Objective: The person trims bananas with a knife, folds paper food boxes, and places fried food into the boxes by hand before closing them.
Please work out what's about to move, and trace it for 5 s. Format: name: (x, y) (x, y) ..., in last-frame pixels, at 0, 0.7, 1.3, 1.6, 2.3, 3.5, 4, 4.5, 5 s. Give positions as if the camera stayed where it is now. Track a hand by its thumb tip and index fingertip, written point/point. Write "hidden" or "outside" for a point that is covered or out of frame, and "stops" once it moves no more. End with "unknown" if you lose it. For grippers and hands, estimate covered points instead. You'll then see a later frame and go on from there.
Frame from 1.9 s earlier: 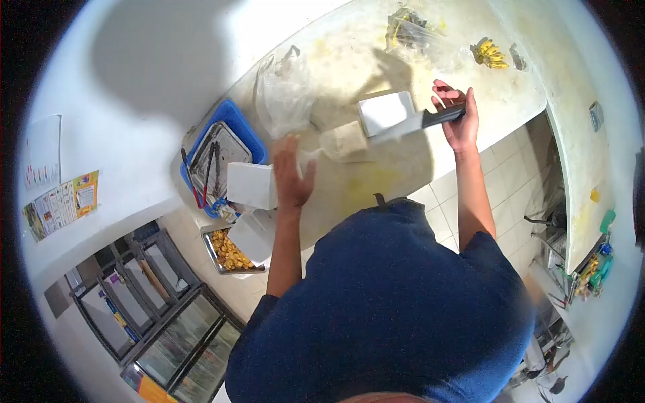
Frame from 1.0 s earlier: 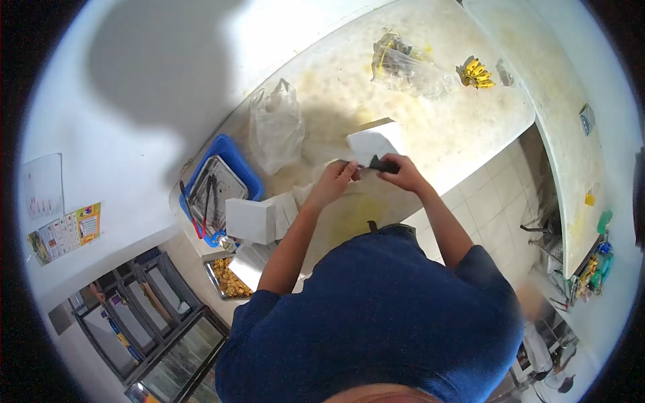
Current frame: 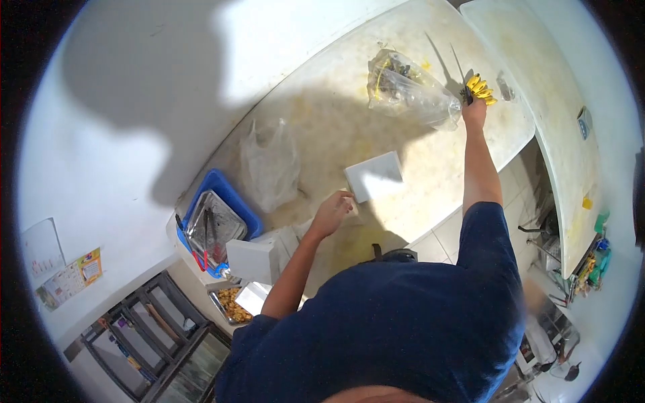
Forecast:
black-handled kitchen knife: (462, 77) (476, 69) (375, 239) (384, 190) (405, 183) (385, 202) (400, 204) (420, 198) (400, 204)
bunch of small yellow bananas: (479, 91) (465, 89) (356, 206) (355, 207) (360, 223) (345, 233) (361, 238) (362, 247) (376, 231)
left hand: (348, 201)/(351, 198) (358, 200)/(364, 198) (317, 182)/(366, 174) (311, 191)/(365, 183) (341, 215)/(366, 202) (308, 221)/(325, 209) (317, 221)/(349, 213) (342, 237)/(370, 220) (378, 230)/(371, 207)
right hand: (466, 99)/(470, 95) (475, 106)/(478, 98) (370, 244)/(373, 234) (396, 216)/(405, 219) (413, 207)/(418, 207) (375, 231)/(379, 226) (393, 226)/(398, 218) (397, 226)/(402, 214) (405, 221)/(409, 223)

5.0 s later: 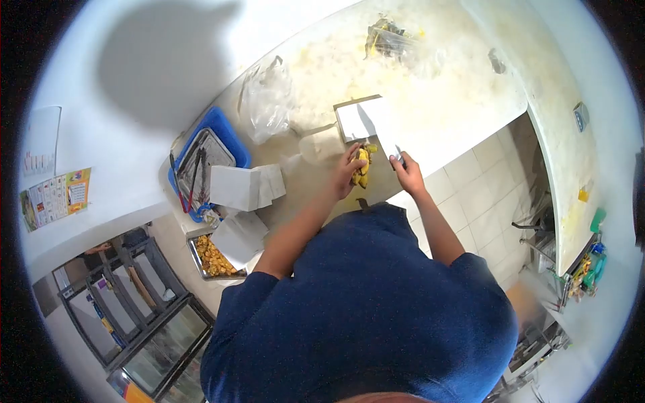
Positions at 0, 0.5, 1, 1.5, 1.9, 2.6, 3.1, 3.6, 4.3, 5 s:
black-handled kitchen knife: (388, 141) (390, 160) (391, 165) (389, 167) (387, 165) (389, 168) (388, 166) (391, 168) (395, 168) (393, 154)
bunch of small yellow bananas: (362, 164) (369, 169) (376, 172) (373, 175) (372, 176) (372, 175) (374, 173) (374, 173) (360, 176) (364, 149)
left hand: (363, 162)/(359, 145) (373, 175)/(362, 146) (382, 175)/(371, 147) (377, 161)/(371, 151) (374, 155)/(370, 153) (368, 152)/(365, 151) (368, 151)/(368, 151) (369, 153)/(368, 151) (365, 169)/(367, 155) (351, 143)/(347, 131)
right hand: (392, 158)/(396, 163) (396, 176)/(401, 176) (396, 181)/(401, 182) (398, 181)/(401, 182) (396, 180)/(398, 182) (397, 181)/(399, 183) (394, 182)/(396, 183) (399, 178)/(398, 180) (397, 174)/(401, 180) (393, 161)/(391, 165)

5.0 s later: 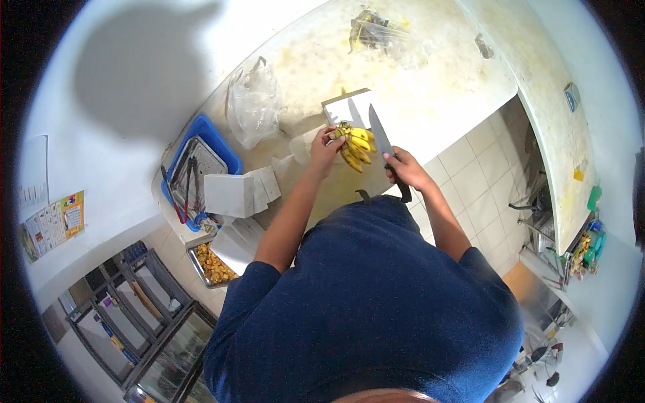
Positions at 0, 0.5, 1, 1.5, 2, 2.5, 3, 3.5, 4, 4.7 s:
black-handled kitchen knife: (385, 147) (379, 145) (374, 142) (387, 159) (384, 142) (393, 136) (388, 140) (389, 139) (394, 139) (366, 124)
bunch of small yellow bananas: (355, 144) (360, 130) (356, 127) (358, 121) (344, 120) (327, 120) (336, 129) (339, 125) (336, 129) (331, 132)
left hand: (341, 139)/(337, 127) (349, 128)/(343, 117) (347, 126)/(338, 115) (336, 122)/(334, 112) (325, 124)/(317, 115) (303, 116)/(318, 104) (304, 115)/(345, 101) (302, 125)/(336, 91) (310, 116)/(347, 95) (318, 120)/(338, 103)
right hand: (386, 155)/(383, 159) (377, 154)/(378, 158) (372, 151)/(374, 157) (385, 145)/(383, 151) (384, 151)/(382, 151) (391, 146)/(391, 147) (385, 153)/(385, 148) (385, 152)/(387, 148) (391, 151)/(391, 150) (380, 142)/(383, 137)

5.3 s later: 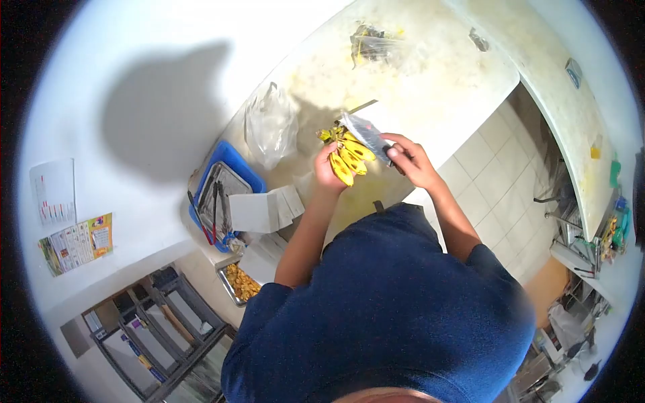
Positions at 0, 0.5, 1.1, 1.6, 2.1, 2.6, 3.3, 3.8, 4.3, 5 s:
black-handled kitchen knife: (373, 140) (387, 160) (395, 169) (385, 185) (354, 205) (329, 222) (284, 269) (268, 247) (283, 220) (393, 127)
bunch of small yellow bananas: (348, 152) (362, 177) (364, 185) (358, 193) stops
white paper food box: (262, 259) (262, 259) (262, 259) (262, 259) (262, 259) (270, 263) (265, 263) (268, 252) (259, 241) (254, 212)
left hand: (334, 142)/(354, 128) (364, 174)/(367, 163) (362, 194)/(363, 182) (352, 206)/(341, 193) (286, 244)/(286, 233) (257, 258)/(227, 254) (253, 264)/(229, 253) (235, 259)/(238, 245) (227, 257)/(232, 248) (252, 259)/(245, 254)
right hand: (395, 151)/(387, 137) (378, 177)/(382, 176) (386, 190)/(389, 181) (383, 205)/(387, 193) (362, 225)/(364, 212) (337, 237)/(338, 224) (276, 282)/(282, 270) (270, 277)/(275, 255) (280, 242)/(290, 233) (384, 138)/(397, 141)

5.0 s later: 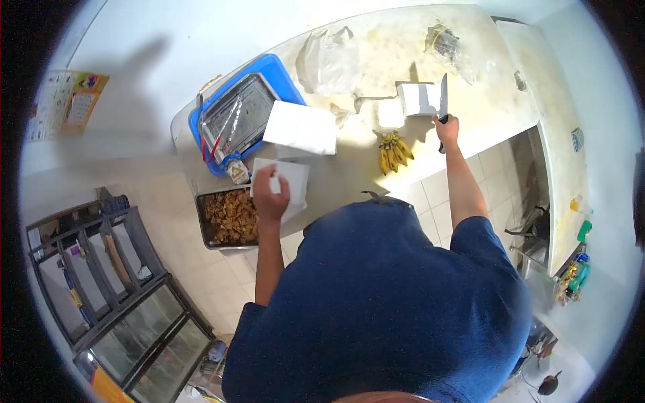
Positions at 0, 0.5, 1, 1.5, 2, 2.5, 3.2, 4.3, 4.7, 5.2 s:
black-handled kitchen knife: (443, 111) (438, 106) (463, 117) (427, 96) (375, 120) (338, 181) (360, 130) (417, 103) (390, 131) (354, 181)
white paper food box, grease-stained inside: (419, 99) (419, 100) (433, 120) (406, 141) (357, 139) (333, 181) (341, 160) (336, 154) (285, 160) (236, 192)
left hand: (282, 177)/(275, 167) (422, 118)/(402, 99) (395, 107)/(393, 109) (386, 114)/(426, 122) (348, 158)/(362, 136) (320, 161)/(354, 151) (331, 180)/(342, 146) (275, 173)/(304, 144) (233, 200)/(249, 165) (208, 234)/(215, 207)
right hand: (432, 116)/(441, 123) (433, 110)/(437, 113) (455, 119)/(461, 125) (421, 115)/(432, 115) (367, 179)/(384, 137) (373, 204)/(360, 183) (339, 193)/(360, 149) (390, 130)/(381, 125) (354, 164)/(366, 165) (350, 195)/(359, 184)

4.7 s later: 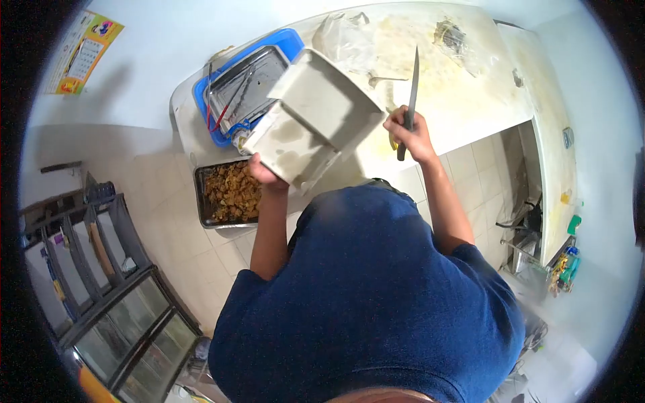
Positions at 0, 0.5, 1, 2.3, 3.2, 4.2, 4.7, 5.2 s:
black-handled kitchen knife: (412, 103) (363, 160) (348, 149) (393, 165) (393, 165) hidden hidden hidden
white paper food box, grease-stained inside: (310, 121) (248, 156) (234, 158) (336, 129) (347, 173) (353, 161) (369, 158) (379, 167)
white paper food box: (323, 91) (323, 91) (323, 91) (323, 91) (323, 91) (323, 91) (335, 71) (342, 56)
white paper food box: (294, 148) (294, 148) (294, 148) (294, 148) (294, 148) (304, 142) (328, 122) (347, 111)
white paper food box: (314, 116) (314, 116) (314, 116) (314, 116) (314, 116) (314, 116) (330, 93) (342, 78)
left hand: (252, 157)/(271, 123) (214, 200)/(223, 173) (201, 202)/(211, 176) (290, 165)/(306, 137) (254, 156)/(252, 158) (291, 140)/(307, 150) (316, 127)/(332, 131) (331, 110)/(329, 122)
right hand: (386, 125)/(397, 127) (364, 170)/(372, 159) (337, 152)/(340, 149) (380, 150)/(373, 136) (373, 178)/(363, 184) (374, 166)/(366, 174) (391, 167)/(382, 171) (400, 179)/(390, 179)

